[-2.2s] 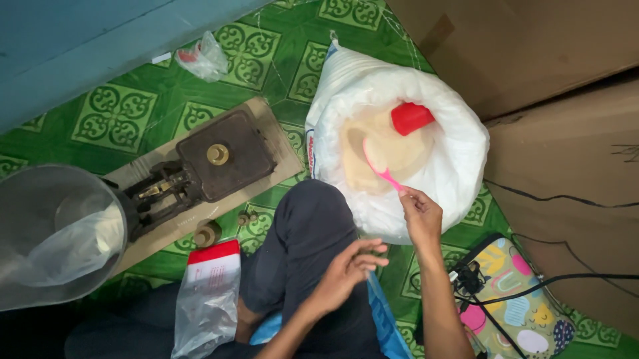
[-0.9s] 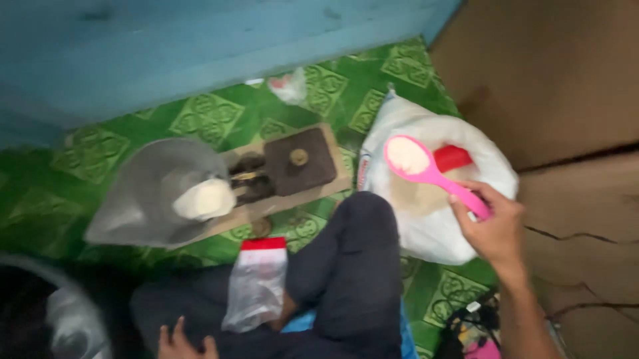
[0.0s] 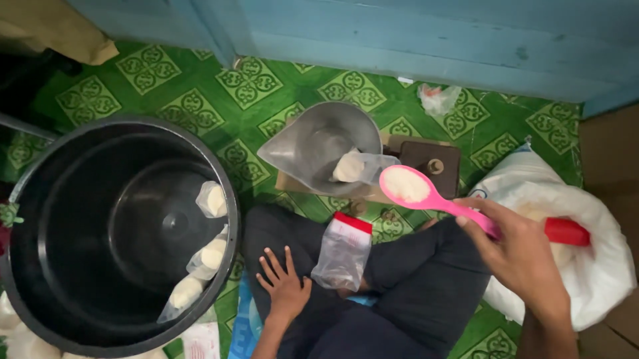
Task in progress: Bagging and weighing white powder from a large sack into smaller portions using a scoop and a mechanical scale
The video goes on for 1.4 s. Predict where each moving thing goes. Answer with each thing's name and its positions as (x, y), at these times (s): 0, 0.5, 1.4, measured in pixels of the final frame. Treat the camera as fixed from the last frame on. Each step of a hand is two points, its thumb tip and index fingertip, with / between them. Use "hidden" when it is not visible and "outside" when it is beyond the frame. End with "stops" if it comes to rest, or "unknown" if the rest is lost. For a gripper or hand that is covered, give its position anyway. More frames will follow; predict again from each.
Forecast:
pink plastic scoop: (433, 200) (415, 185) (392, 170)
right hand: (460, 221)/(457, 206) (439, 198)/(435, 186) (411, 176)/(408, 167)

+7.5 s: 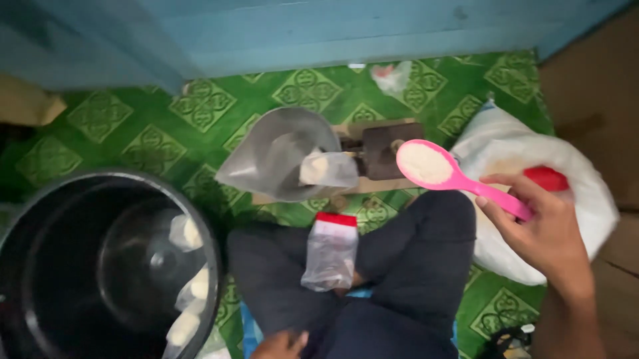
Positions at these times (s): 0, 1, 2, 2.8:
pink plastic scoop: (458, 179) (390, 193) (364, 182) (352, 173)
small clear plastic bag of powder: (327, 169) (315, 172) (306, 172) (302, 170)
left hand: (308, 323)/(301, 339) (318, 195)/(325, 187) (308, 198)/(320, 187) (309, 195)/(320, 190)
right hand: (479, 202)/(483, 183) (413, 210)/(410, 192) (386, 192)/(384, 178) (371, 181)/(373, 164)

